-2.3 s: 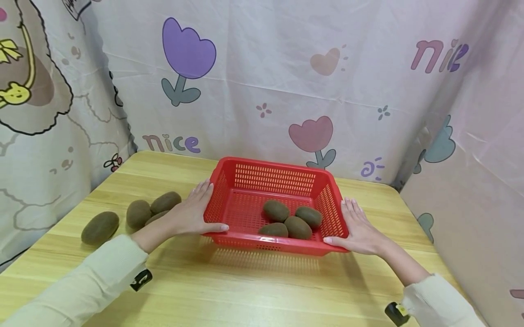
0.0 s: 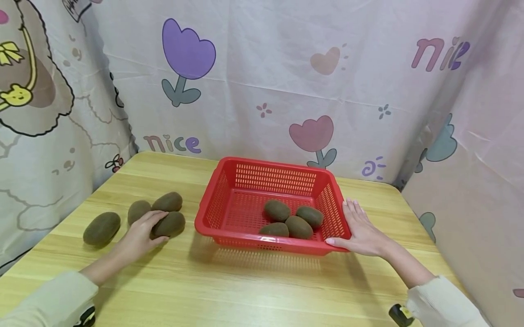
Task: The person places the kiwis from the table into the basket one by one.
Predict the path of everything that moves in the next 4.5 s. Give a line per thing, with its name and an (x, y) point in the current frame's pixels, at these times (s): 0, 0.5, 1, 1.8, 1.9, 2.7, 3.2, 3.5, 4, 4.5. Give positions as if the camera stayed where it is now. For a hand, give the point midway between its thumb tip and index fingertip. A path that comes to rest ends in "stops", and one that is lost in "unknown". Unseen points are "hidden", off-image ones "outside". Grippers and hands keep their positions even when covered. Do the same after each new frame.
brown kiwi: (169, 225) (169, 221) (170, 210) (193, 184) (198, 184) (246, 207) (248, 222) (242, 227) stops
left hand: (160, 228) (161, 224) (161, 212) (185, 186) (191, 186) (242, 208) (239, 226) (243, 216) (222, 188) (188, 185)

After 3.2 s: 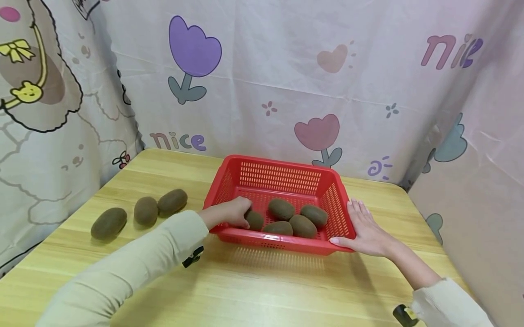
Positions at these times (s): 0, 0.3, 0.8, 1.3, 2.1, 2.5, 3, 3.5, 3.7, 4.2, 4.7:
brown kiwi: (172, 203) (172, 203) (172, 203) (172, 203) (172, 203) (179, 199) (184, 200) (190, 201) (191, 201) (193, 193) (195, 183)
left hand: (243, 224) (247, 214) (227, 186) (193, 183) (174, 195) (175, 198) (177, 200) (183, 200) (184, 200) (186, 194) (190, 183)

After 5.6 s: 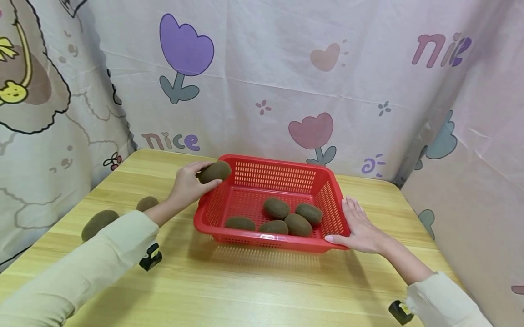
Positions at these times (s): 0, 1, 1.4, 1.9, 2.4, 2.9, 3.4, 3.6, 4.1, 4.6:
brown kiwi: (215, 174) (250, 205) (251, 211) (247, 212) stops
left hand: (211, 173) (247, 206) (248, 209) (246, 190) (227, 177) (198, 174) (172, 185) (163, 190) (146, 199) (141, 208)

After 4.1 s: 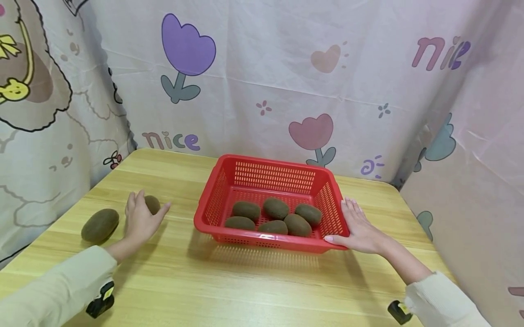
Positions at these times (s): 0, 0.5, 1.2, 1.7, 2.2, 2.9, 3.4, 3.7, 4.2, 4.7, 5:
brown kiwi: (150, 206) (150, 207) (153, 202) (164, 193) (175, 184) (196, 172) (220, 172) (233, 179) (240, 188) (239, 192) (238, 194)
left hand: (146, 197) (141, 207) (145, 202) (157, 192) (167, 182) (190, 171) (216, 171) (229, 178) (238, 190) (238, 191) (238, 186)

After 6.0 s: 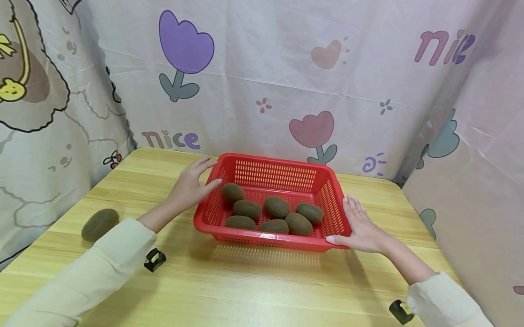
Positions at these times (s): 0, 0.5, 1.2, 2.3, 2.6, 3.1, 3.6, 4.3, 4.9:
brown kiwi: (100, 224) (100, 224) (100, 224) (104, 222) (103, 222) (108, 221) (115, 213) (137, 187) (168, 178)
left hand: (211, 173) (185, 180) (136, 196) (97, 217) (91, 222) (95, 222) (104, 214) (128, 186) (161, 177)

